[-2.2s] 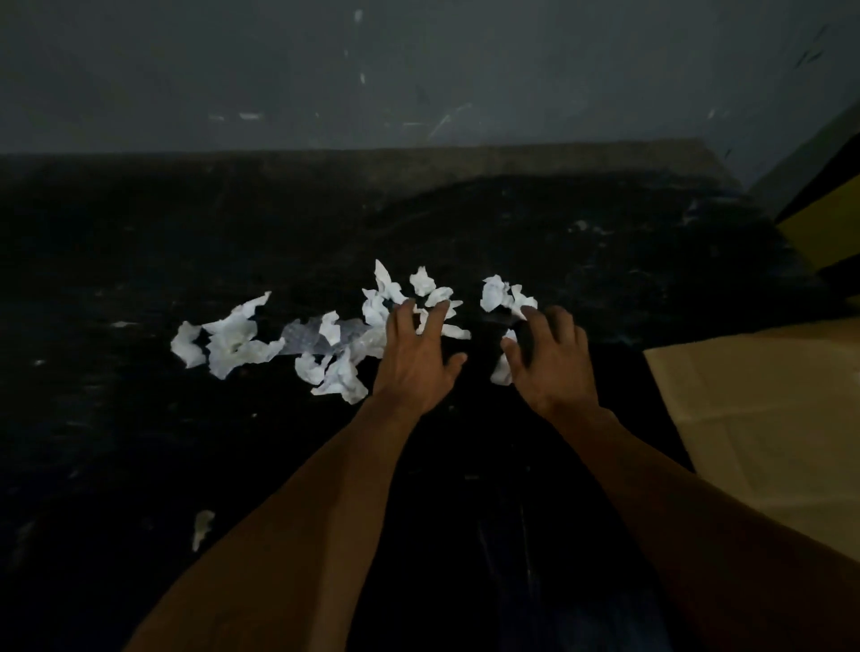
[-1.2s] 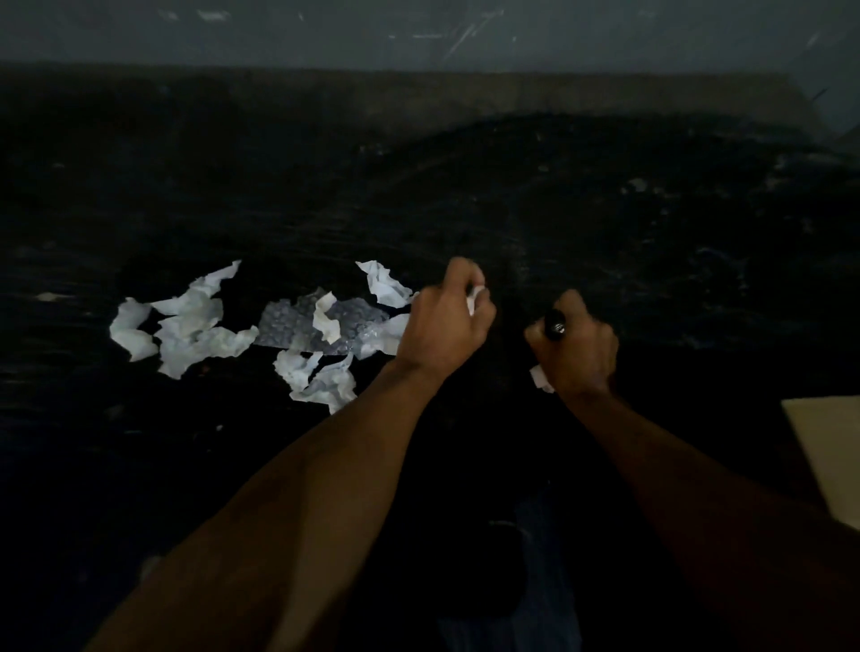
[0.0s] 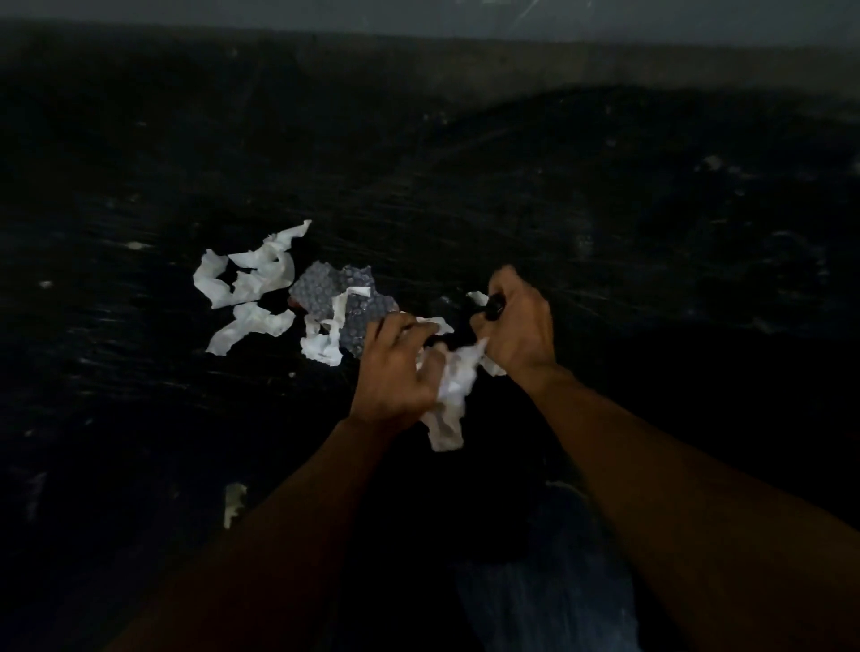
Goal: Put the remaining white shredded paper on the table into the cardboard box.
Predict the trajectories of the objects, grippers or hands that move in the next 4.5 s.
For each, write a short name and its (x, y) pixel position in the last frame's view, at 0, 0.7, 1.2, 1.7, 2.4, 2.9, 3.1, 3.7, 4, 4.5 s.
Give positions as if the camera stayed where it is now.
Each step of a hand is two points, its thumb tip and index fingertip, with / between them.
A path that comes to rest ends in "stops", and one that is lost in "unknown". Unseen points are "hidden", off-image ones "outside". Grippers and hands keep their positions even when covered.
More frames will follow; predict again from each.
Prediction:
bunch of white paper scraps: (425, 344) (383, 330) (278, 377) (239, 376) (265, 309) (226, 288) (233, 278) (238, 314) (244, 351) (170, 323)
bunch of paper and plastic scraps: (492, 307) (531, 362) (443, 378) (456, 379) (331, 312) (341, 285) (309, 241) (319, 284) (339, 333) (361, 349)
left hand: (437, 348)/(436, 326) (362, 308)/(384, 304) (322, 389)/(286, 337) (247, 382)/(235, 360) (282, 329)/(267, 313) (226, 290)/(220, 274) (233, 268)/(222, 278) (258, 320)/(248, 289) (244, 354)/(251, 332) (204, 349)/(189, 268)
right hand: (477, 317)/(480, 294) (510, 318)/(508, 352) (405, 412)/(424, 393) (435, 383)/(452, 372) (314, 336)/(334, 333) (317, 281)/(331, 263) (283, 231)/(307, 185) (306, 292)/(316, 277) (317, 339)/(328, 323) (279, 375)/(347, 309)

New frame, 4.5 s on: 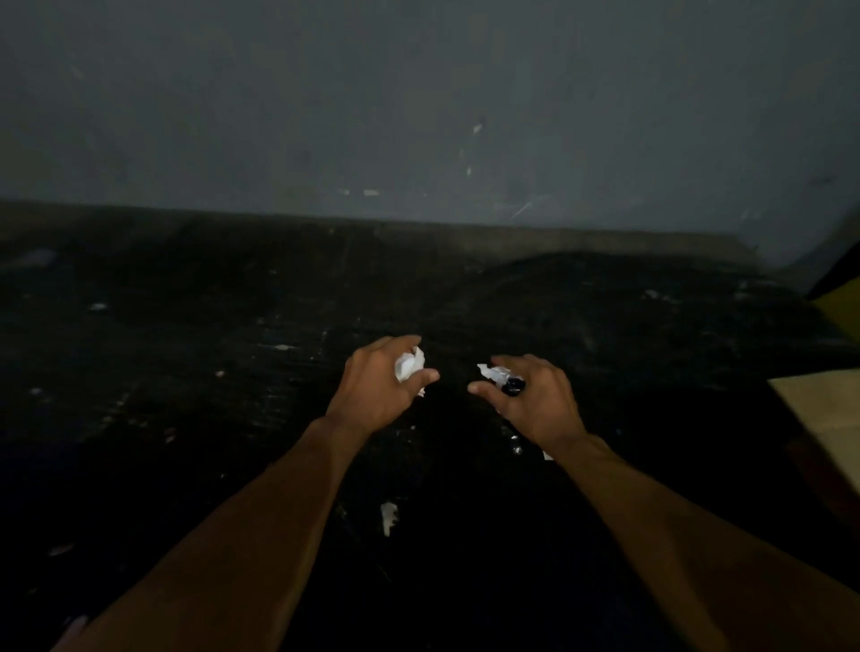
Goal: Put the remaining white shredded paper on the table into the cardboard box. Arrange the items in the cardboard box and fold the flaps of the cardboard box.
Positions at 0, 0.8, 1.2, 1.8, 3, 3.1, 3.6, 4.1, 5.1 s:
bunch of white paper scraps: (408, 364) hidden hidden outside outside outside outside outside outside
bunch of paper and plastic scraps: (503, 379) hidden hidden outside outside outside outside stops

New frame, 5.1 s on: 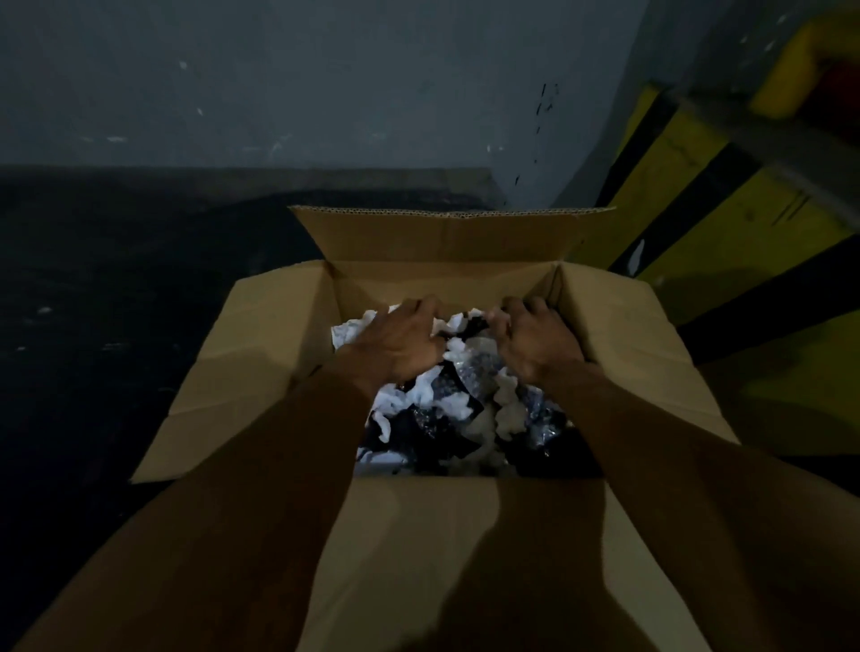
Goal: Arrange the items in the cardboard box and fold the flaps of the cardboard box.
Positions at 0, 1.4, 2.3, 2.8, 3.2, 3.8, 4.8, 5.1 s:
cardboard box: (457, 430) (457, 430) (457, 430) (457, 430) (457, 430) (457, 430) (446, 399) (445, 399)
left hand: (442, 335)/(441, 308) (459, 359)/(419, 304) (428, 461)/(402, 363) (450, 462)/(471, 353) (453, 465)/(464, 361) (486, 438)/(480, 406) (528, 503)/(506, 443) (527, 502)/(507, 441)
right hand: (492, 314)/(504, 300) (474, 336)/(508, 307) (479, 409)/(479, 374) (506, 430)/(487, 362) (521, 412)/(490, 366) (575, 446)/(594, 415) (723, 411)/(755, 386) (695, 418)/(698, 409)

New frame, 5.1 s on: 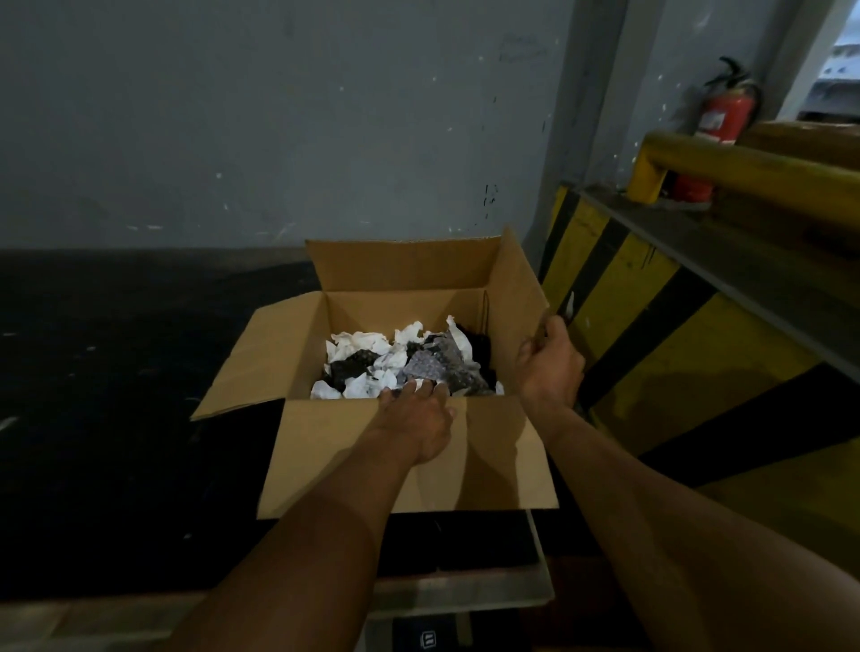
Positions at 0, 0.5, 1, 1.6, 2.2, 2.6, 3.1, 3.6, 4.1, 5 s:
left hand: (451, 405)/(441, 380) (448, 398)/(436, 393) (452, 406)/(432, 366) (452, 405)/(433, 367) (450, 407)/(424, 378) (450, 404)/(427, 386) (446, 396)/(431, 384) (449, 383)/(436, 366) (379, 406)/(364, 381) (390, 280)/(369, 250)
right hand: (534, 338)/(536, 333) (525, 346)/(544, 318) (509, 368)/(522, 304) (511, 370)/(520, 310) (522, 365)/(550, 331) (525, 360)/(544, 337) (510, 367)/(525, 334) (515, 360)/(539, 338) (483, 407)/(518, 383) (445, 284)/(454, 248)

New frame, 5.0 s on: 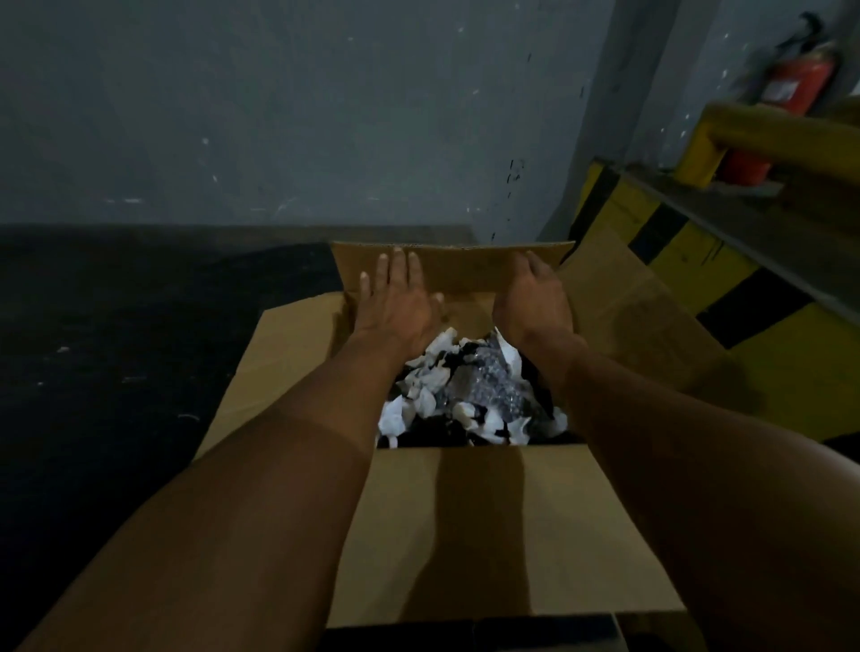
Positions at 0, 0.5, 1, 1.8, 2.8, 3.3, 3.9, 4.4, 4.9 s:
cardboard box: (457, 410) (462, 416) (454, 428) (454, 426) (448, 433) (420, 435) (407, 437) (444, 437) (453, 438)
left hand: (440, 292)/(411, 250) (421, 319)/(422, 298) (425, 395)/(417, 335) (477, 412)/(469, 354) (449, 441)/(430, 405) (332, 431)/(228, 450) (293, 425)/(265, 412) (396, 438)/(397, 404) (338, 471)/(402, 422)
right hand: (507, 296)/(517, 249) (498, 325)/(503, 302) (483, 388)/(494, 330) (547, 423)/(564, 387) (501, 444)/(510, 419) (462, 427)/(498, 384) (459, 427)/(491, 384) (453, 430)/(461, 381) (508, 455)/(500, 419)

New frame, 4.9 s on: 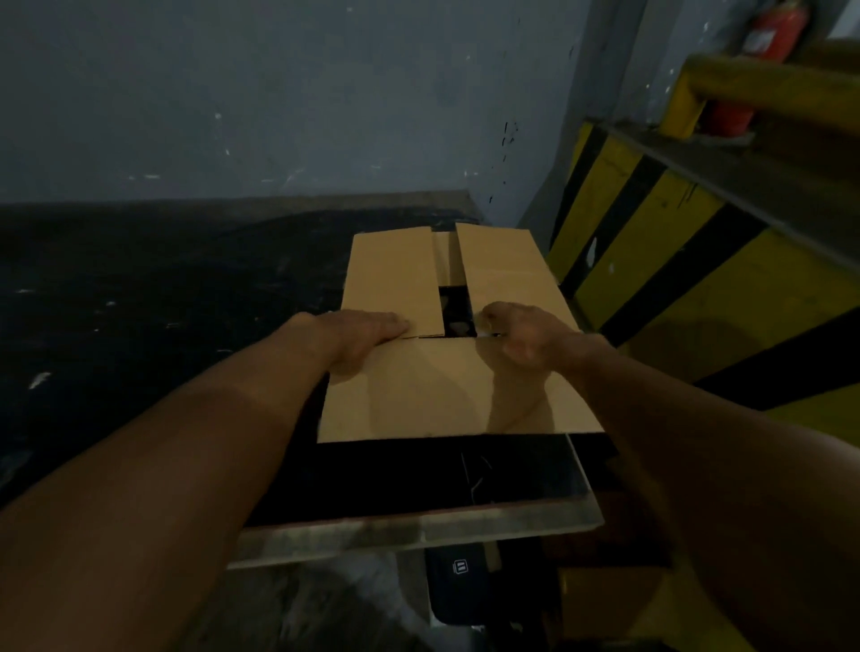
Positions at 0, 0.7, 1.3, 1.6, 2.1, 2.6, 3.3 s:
cardboard box: (450, 331) (455, 328) (446, 306) (440, 297) stops
left hand: (361, 356)/(409, 322) (329, 388)/(375, 326) (369, 285)/(353, 286) (350, 252)/(336, 279) (370, 276)/(337, 272) (376, 277)/(360, 224) (418, 282)/(406, 258)
right hand: (494, 339)/(489, 317) (605, 368)/(577, 329) (526, 257)/(565, 243) (512, 245)/(552, 240) (495, 261)/(538, 279) (511, 264)/(529, 229) (480, 277)/(483, 257)

